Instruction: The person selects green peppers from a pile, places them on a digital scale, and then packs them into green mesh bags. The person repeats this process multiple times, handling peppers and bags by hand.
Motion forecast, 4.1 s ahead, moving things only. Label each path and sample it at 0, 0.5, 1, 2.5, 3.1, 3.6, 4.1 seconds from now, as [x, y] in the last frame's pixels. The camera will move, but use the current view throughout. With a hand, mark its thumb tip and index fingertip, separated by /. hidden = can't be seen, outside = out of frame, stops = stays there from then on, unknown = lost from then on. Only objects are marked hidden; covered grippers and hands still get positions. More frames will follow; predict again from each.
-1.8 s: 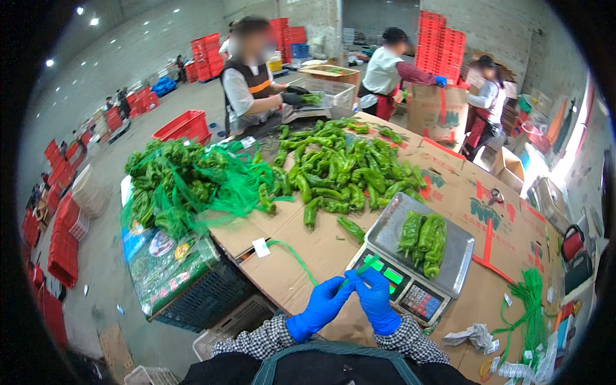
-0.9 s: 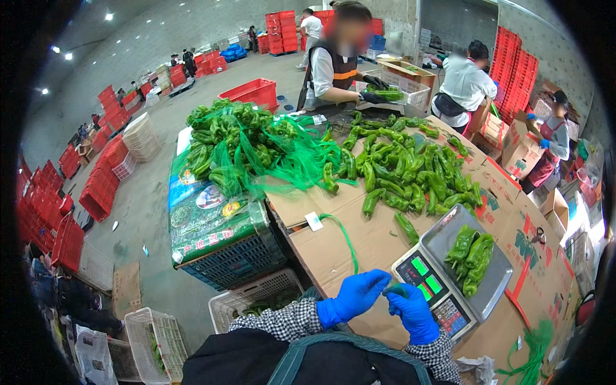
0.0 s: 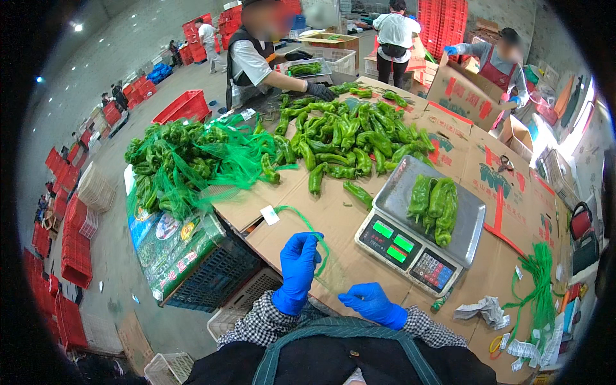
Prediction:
green mesh bag with white tag: [324, 258] [332, 267] [335, 250] [358, 265] [372, 275] [340, 274] [371, 282]
left hand: [314, 240]/[319, 238] [342, 252]/[336, 246] [325, 252]/[331, 249] [318, 241]/[328, 256] [334, 269]/[341, 280] [320, 255]/[320, 269] [325, 273]/[328, 282]
right hand: [343, 300]/[348, 301] [363, 271]/[361, 265] [360, 269]/[360, 278] [379, 281]/[368, 282] [399, 261]/[390, 256] [374, 290]/[365, 286] [413, 247]/[403, 252]

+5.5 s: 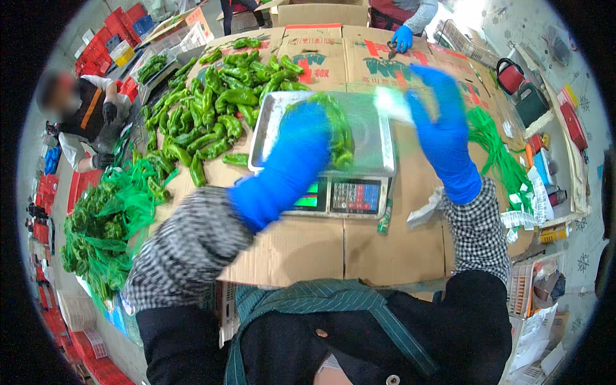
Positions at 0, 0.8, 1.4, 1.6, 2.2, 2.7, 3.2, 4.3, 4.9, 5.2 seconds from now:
green mesh bag with white tag: [358, 116] [315, 122] [318, 121] [315, 127] [322, 133] [261, 158] [234, 242] [216, 278] [262, 272] [232, 241]
bunch of green peppers: [334, 130] [316, 135] [319, 129] [315, 133] [323, 138] [263, 153] [237, 239] [229, 284] [273, 271] [246, 259]
left hand: [327, 146]/[328, 124] [291, 103]/[304, 104] [287, 77]/[306, 81] [285, 96]/[299, 97] [285, 116]/[312, 119] [227, 156]/[250, 153] [201, 241]/[209, 236] [147, 233]/[167, 189] [261, 227]/[261, 207] [218, 246]/[228, 214]
right hand: [409, 96]/[415, 67] [326, 95]/[322, 101] [337, 77]/[320, 80] [331, 99]/[322, 98] [347, 161]/[344, 115] [291, 162]/[280, 160] [246, 225]/[248, 217] [193, 249]/[192, 229] [105, 218]/[150, 261] [267, 74]/[254, 102]

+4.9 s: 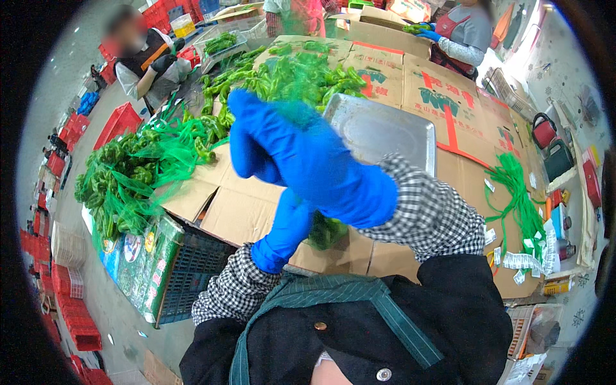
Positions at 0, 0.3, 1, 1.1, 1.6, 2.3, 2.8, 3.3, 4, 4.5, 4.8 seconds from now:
green mesh bag with white tag: [322, 223] [293, 194] [256, 182] [254, 184] [295, 195] [301, 195] [303, 178] [294, 206] [297, 223] [264, 235] [258, 206]
bunch of green peppers: [325, 231] [295, 219] [253, 189] [253, 197] [301, 209] [304, 208] [300, 212] [296, 215] [300, 235] [282, 251] [272, 217]
left hand: [317, 195]/[320, 179] [287, 189]/[302, 167] [207, 161]/[230, 142] [223, 166]/[236, 144] [296, 204]/[287, 181] [302, 211]/[290, 182] [310, 211]/[302, 185] [273, 199]/[273, 177] [252, 170]/[272, 157] [182, 210]/[200, 175] [144, 111]/[157, 95]
right hand: [242, 90]/[243, 159] [362, 69]/[342, 88] [295, 169]/[286, 173] [296, 145]/[285, 150] [276, 171]/[271, 142] [291, 173]/[288, 143] [289, 181]/[283, 156] [292, 191]/[281, 167] [293, 219]/[270, 201] [268, 238]/[262, 228] [274, 209]/[269, 185]

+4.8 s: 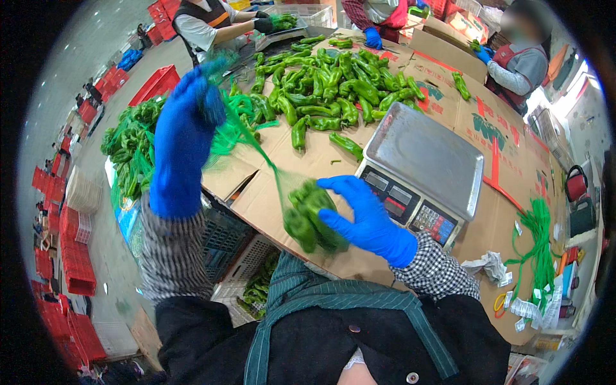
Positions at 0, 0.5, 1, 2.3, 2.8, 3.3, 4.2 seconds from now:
green mesh bag with white tag: [300, 202] [173, 133] [194, 142] stops
bunch of green peppers: [312, 217] [175, 132] [194, 141] stops
wrinkled tapered green pepper: hidden hidden hidden [375, 153] [349, 184] [317, 230] hidden
left hand: [199, 79]/[216, 63] [119, 135]/[125, 138] [161, 126]/[149, 119] [348, 170]/[344, 139] [317, 181]/[324, 174] [277, 200]/[277, 194] [285, 153]/[298, 149]
right hand: [323, 214]/[322, 187] [367, 215]/[366, 206] [375, 212]/[373, 204] [392, 168]/[395, 140] [361, 191]/[359, 169] [318, 231]/[315, 218] [323, 176]/[323, 157]

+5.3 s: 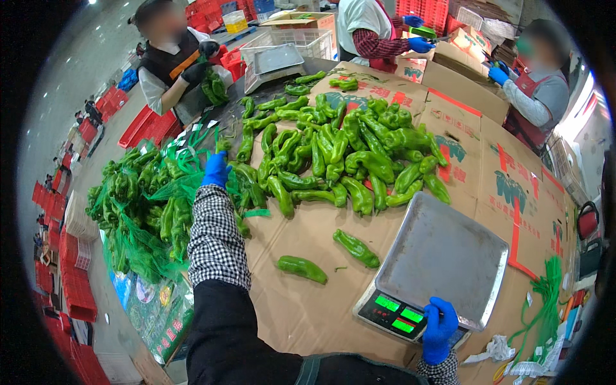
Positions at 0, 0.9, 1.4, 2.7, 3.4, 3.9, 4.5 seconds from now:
straight dark green pepper: hidden [244, 179] [411, 279] [458, 281] [461, 283] [462, 284] [457, 287]
large hooked green pepper: [371, 164] [371, 164] [371, 164] [420, 242] [428, 265] [429, 274] [421, 269]
left hand: [223, 152]/[222, 152] [253, 189]/[238, 188] [379, 282]/[381, 272] [411, 250]/[420, 248] [420, 271]/[427, 267] [425, 279]/[433, 271] [411, 270]/[429, 272]
right hand: [431, 309]/[432, 302] [429, 306]/[430, 297] [415, 284]/[417, 265] [459, 287]/[460, 272] [465, 287]/[462, 275] [465, 288]/[462, 275] [460, 291]/[457, 278]

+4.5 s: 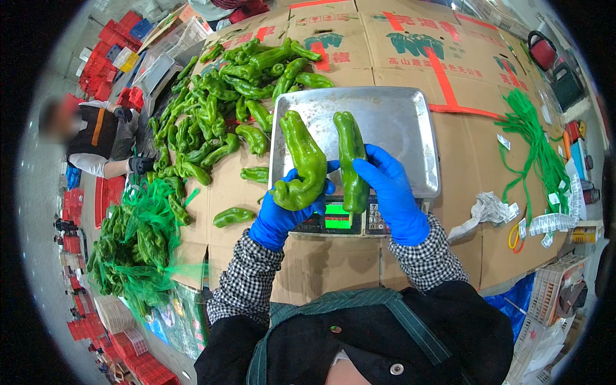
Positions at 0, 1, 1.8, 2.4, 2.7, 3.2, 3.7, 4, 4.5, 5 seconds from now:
short smooth green pepper: [234, 216] [234, 216] [234, 216] [234, 216] [234, 216] [234, 216] [234, 216] [222, 198] [305, 149] [307, 153]
large hooked green pepper: [304, 162] [303, 186] hidden hidden hidden hidden hidden hidden hidden hidden
plump light green pepper: [252, 139] [252, 139] [252, 139] [245, 143] [259, 153] [337, 150] stops
left hand: [293, 168]/[321, 160] [289, 188]/[330, 178] [220, 255]/[217, 248] [225, 155]/[246, 142] [229, 171]/[262, 153] [345, 182]/[314, 149] [249, 218]/[238, 197] [234, 208]/[225, 202] [324, 163]/[293, 145] [261, 181]/[261, 165]
right hand: [356, 163]/[351, 151] [341, 192]/[337, 164] [350, 178]/[343, 161] [365, 181]/[359, 165] [366, 162]/[371, 137] [353, 169]/[366, 141] [379, 162]/[382, 140] [376, 165]/[376, 145] [357, 182]/[369, 150] [381, 172]/[384, 147]

